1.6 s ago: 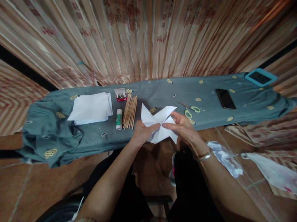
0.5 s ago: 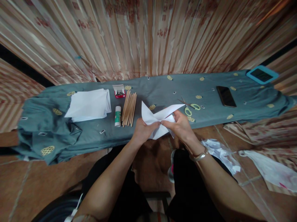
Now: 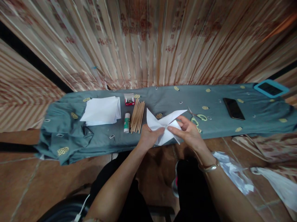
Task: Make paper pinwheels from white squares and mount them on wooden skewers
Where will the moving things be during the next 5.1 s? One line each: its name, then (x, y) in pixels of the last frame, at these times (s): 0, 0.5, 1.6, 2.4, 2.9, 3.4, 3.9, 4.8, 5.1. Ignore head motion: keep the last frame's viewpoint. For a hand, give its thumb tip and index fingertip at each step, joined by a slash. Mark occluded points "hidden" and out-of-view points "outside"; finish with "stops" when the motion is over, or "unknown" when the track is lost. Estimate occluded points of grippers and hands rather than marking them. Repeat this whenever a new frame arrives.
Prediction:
white paper pinwheel: (166, 127) (109, 104) (100, 102) (105, 101) (106, 102) (104, 102) (104, 102) (129, 102) (130, 102)
left hand: (165, 128)/(163, 126) (111, 105)/(108, 103) (101, 103)/(96, 100) (107, 103)/(103, 102) (108, 103)/(103, 101) (106, 103)/(100, 100) (106, 104)/(99, 100) (129, 103)/(125, 100) (131, 104)/(125, 100)
right hand: (169, 127)/(171, 118) (151, 113)/(150, 113) (126, 99)/(127, 99) (126, 99)/(126, 96) (125, 100)/(125, 97) (130, 101)/(124, 98) (135, 101)/(136, 103) (156, 117)/(155, 116) (156, 118)/(154, 118)

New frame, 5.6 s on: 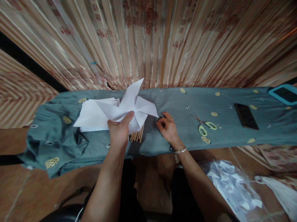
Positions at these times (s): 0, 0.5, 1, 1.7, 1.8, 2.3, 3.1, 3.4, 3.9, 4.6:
white paper pinwheel: (133, 109) (135, 107) (138, 108) (141, 111) (141, 112) (151, 115) (171, 125) (174, 129) (177, 132) (178, 135)
small metal thumbtack: (157, 123) (160, 122) hidden hidden hidden hidden (192, 137) (183, 138) (183, 137) (185, 141)
left hand: (134, 111)/(126, 105) (136, 109)/(131, 105) (140, 110)/(135, 108) (142, 113)/(137, 110) (142, 113)/(138, 110) (153, 118)/(148, 114) (172, 129)/(167, 129) (176, 132)/(173, 132) (179, 136)/(176, 136) (180, 140)/(176, 139)
right hand: (158, 123)/(157, 124) (161, 122)/(160, 122) (161, 123)/(160, 120) (160, 124)/(158, 123) (160, 124)/(158, 124) (164, 126)/(161, 125) (194, 140)/(193, 138) (186, 141)/(186, 140) (185, 139)/(189, 139) (187, 145)/(192, 141)

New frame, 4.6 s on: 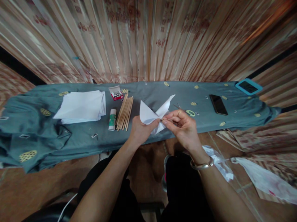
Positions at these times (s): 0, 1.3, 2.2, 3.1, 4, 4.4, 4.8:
white paper pinwheel: (157, 117) (155, 122) stops
small metal thumbtack: (161, 119) (165, 121) (167, 121) (162, 124) (157, 125) stops
right hand: (162, 122)/(167, 120) (166, 122)/(167, 120) (168, 123)/(170, 121) (162, 126)/(165, 125) (161, 126)/(159, 125) stops

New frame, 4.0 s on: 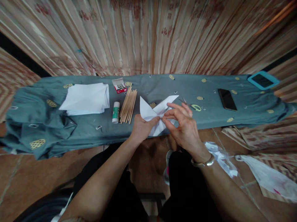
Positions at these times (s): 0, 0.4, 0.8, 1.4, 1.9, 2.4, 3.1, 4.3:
right hand: (165, 119)/(163, 118) (165, 119)/(163, 118) (165, 119)/(164, 118) (166, 120)/(164, 118) (166, 119)/(167, 117) (166, 119)/(166, 116) (166, 118)/(167, 112) (164, 119)/(163, 116)

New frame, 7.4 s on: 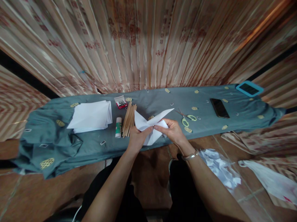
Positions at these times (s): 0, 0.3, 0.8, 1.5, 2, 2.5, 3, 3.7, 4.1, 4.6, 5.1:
white paper pinwheel: (153, 126) (153, 127) (153, 131) (167, 126) (169, 132) (168, 134) (172, 143) (177, 141) (176, 139) (175, 136) (169, 127)
wooden skewer: hidden hidden hidden hidden hidden (139, 115) (159, 131) (163, 135) (166, 132) (162, 142) (153, 147)
left hand: (153, 127)/(151, 126) (155, 129)/(152, 126) (156, 132)/(152, 129) (136, 121)/(138, 115) (134, 115)/(136, 109) (139, 118)/(140, 116) (166, 130)/(163, 129) (166, 136)/(166, 136) (166, 136)/(163, 140) (165, 137)/(163, 139) (163, 140)/(163, 141)
right hand: (154, 127)/(155, 126) (154, 129)/(154, 127) (154, 132)/(154, 131) (170, 128)/(171, 128) (172, 132)/(169, 132) (170, 135)/(167, 134) (180, 141)/(175, 137) (184, 138)/(180, 132) (181, 137)/(178, 132) (180, 134)/(176, 134) (171, 127)/(170, 126)

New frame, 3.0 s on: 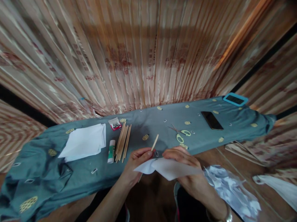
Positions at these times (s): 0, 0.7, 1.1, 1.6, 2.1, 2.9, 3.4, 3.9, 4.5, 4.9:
white paper pinwheel: (162, 166) (165, 165) (164, 163) (165, 159) (160, 147) (151, 155) (145, 157) stops
wooden skewer: (150, 154) (154, 158) (157, 155) (154, 166) (147, 171) (143, 185) (144, 192) (144, 192) (145, 189) (145, 188)
left hand: (155, 152)/(155, 151) (157, 159)/(158, 158) (157, 159)/(155, 163) (156, 160)/(155, 162) (157, 162)/(157, 163) (148, 172)/(147, 176) (148, 174)/(146, 173) (149, 173)/(147, 171) stops
right hand: (170, 164)/(164, 160) (172, 160)/(166, 154) (170, 159)/(165, 155) (169, 156)/(165, 156) (162, 148)/(162, 146) (151, 156)/(151, 152) (147, 156)/(148, 153) (148, 156)/(149, 151) (153, 148)/(153, 146) (147, 154)/(148, 155)

